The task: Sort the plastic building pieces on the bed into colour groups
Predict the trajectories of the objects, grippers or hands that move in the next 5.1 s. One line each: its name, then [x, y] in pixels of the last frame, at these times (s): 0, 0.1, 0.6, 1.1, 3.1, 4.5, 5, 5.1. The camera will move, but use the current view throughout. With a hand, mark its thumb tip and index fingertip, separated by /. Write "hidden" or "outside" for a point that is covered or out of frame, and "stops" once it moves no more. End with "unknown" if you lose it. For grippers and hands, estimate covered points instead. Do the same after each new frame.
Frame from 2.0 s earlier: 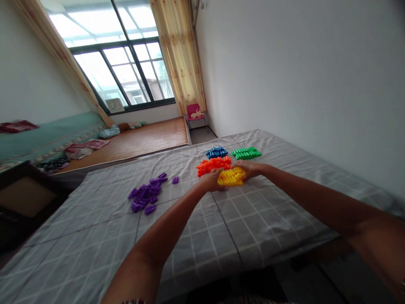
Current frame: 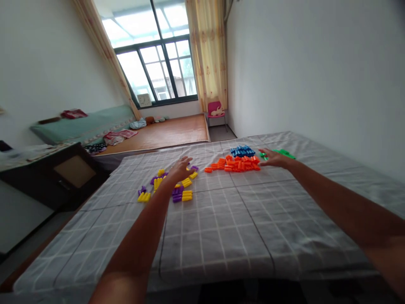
bunch of orange building pieces: [235, 165] [235, 165] [232, 166] [191, 170] [168, 182] hidden hidden hidden
bunch of blue building pieces: [242, 152] [242, 152] [242, 152] [242, 152] [227, 162] [168, 179] stops
bunch of green building pieces: [280, 155] [280, 155] [280, 155] [280, 155] [280, 155] [280, 155] [262, 158] [259, 159]
left hand: [194, 171]/[192, 160] [209, 173]/[208, 158] [228, 177]/[230, 160] [189, 177]/[192, 163] [227, 171]/[227, 155] [257, 168]/[255, 154] unknown
right hand: [257, 165]/[256, 150] [258, 168]/[255, 152] [239, 175]/[232, 161] [191, 178]/[187, 166] [232, 169]/[223, 158] [286, 158]/[284, 144] [270, 165]/[261, 154] [265, 166]/[256, 156]

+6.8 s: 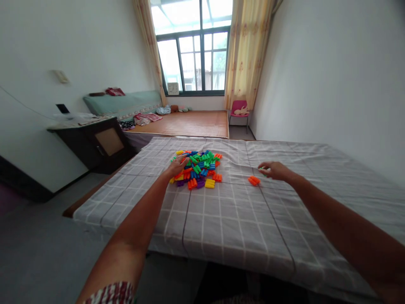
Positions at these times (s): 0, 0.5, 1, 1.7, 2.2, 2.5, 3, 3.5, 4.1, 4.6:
pile of mixed-colour building pieces: [197, 169] [193, 169] [203, 172] [216, 176] [217, 179] [217, 181] [216, 180] [216, 180] [216, 180] [205, 168]
right hand: [262, 174]/[260, 172] [213, 165]/[211, 158] [242, 162]/[240, 161] [244, 158]/[239, 161] [244, 159]/[239, 162] [245, 159]/[240, 162] [248, 158]/[245, 157] [244, 161]/[245, 157] [234, 155]/[236, 152] [247, 160]/[243, 158]

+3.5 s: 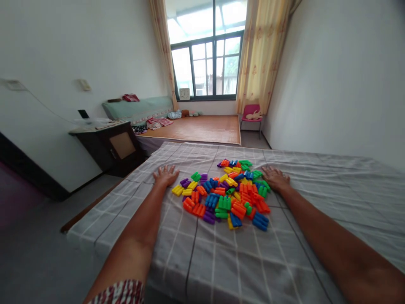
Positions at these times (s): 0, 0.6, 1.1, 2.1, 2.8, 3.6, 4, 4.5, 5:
pile of mixed-colour building pieces: [228, 193] [228, 193] [216, 180] [228, 193] [230, 193] stops
right hand: [262, 173]/[263, 169] [249, 166]/[251, 161] [266, 173]/[261, 171] [269, 173]/[263, 174] [267, 174]/[261, 176] stops

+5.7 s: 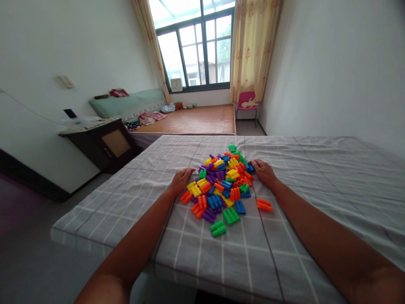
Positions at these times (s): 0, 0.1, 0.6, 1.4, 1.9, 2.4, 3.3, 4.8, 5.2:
pile of mixed-colour building pieces: [219, 184] [219, 184] [219, 184] [227, 180] [223, 176] stops
small orange building piece: hidden hidden hidden hidden hidden hidden hidden [261, 169] [275, 163]
left hand: [192, 169]/[196, 171] [192, 169]/[196, 171] [194, 170]/[199, 172] [237, 203]/[245, 189] [235, 203]/[239, 200] [235, 203]/[240, 196] [234, 203]/[237, 198] [197, 159]/[201, 160] [198, 162]/[202, 163]
right hand: [252, 162]/[248, 165] [252, 162]/[248, 164] [249, 163]/[245, 164] [258, 161]/[252, 165] [245, 167]/[243, 166] [268, 165]/[269, 160] [272, 146]/[275, 144] [264, 166]/[262, 165] [273, 167]/[272, 161]

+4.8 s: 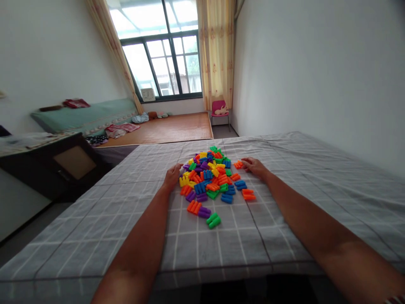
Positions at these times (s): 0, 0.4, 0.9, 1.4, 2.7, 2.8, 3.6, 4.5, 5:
small orange building piece: [239, 165] [249, 158] [246, 164] [246, 164] [252, 158] stops
small blue building piece: hidden hidden hidden hidden hidden hidden hidden [226, 158] [243, 147]
right hand: [241, 162]/[240, 161] [248, 161]/[247, 156] [260, 160]/[261, 157] [252, 160]/[253, 158] [252, 161]/[251, 156] [252, 161]/[250, 156] [220, 169]/[214, 162] [224, 160]/[219, 156] [244, 150]/[241, 145]

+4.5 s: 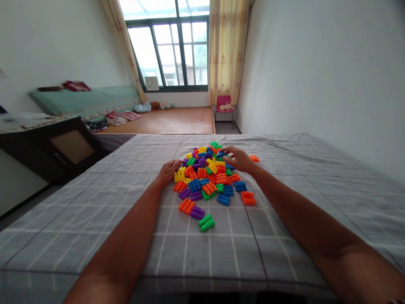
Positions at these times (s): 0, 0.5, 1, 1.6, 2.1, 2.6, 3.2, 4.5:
small blue building piece: [226, 155] [245, 145] stops
small blue building piece: hidden [230, 165] [230, 165] [230, 165] [230, 165] [230, 165] [233, 162] [253, 148]
right hand: [224, 157]/[219, 152] [246, 148]/[243, 143] [245, 150]/[244, 144] [250, 159]/[249, 154] [248, 162]/[247, 156] [248, 161]/[248, 154] [236, 167]/[231, 162] [221, 153]/[216, 150]

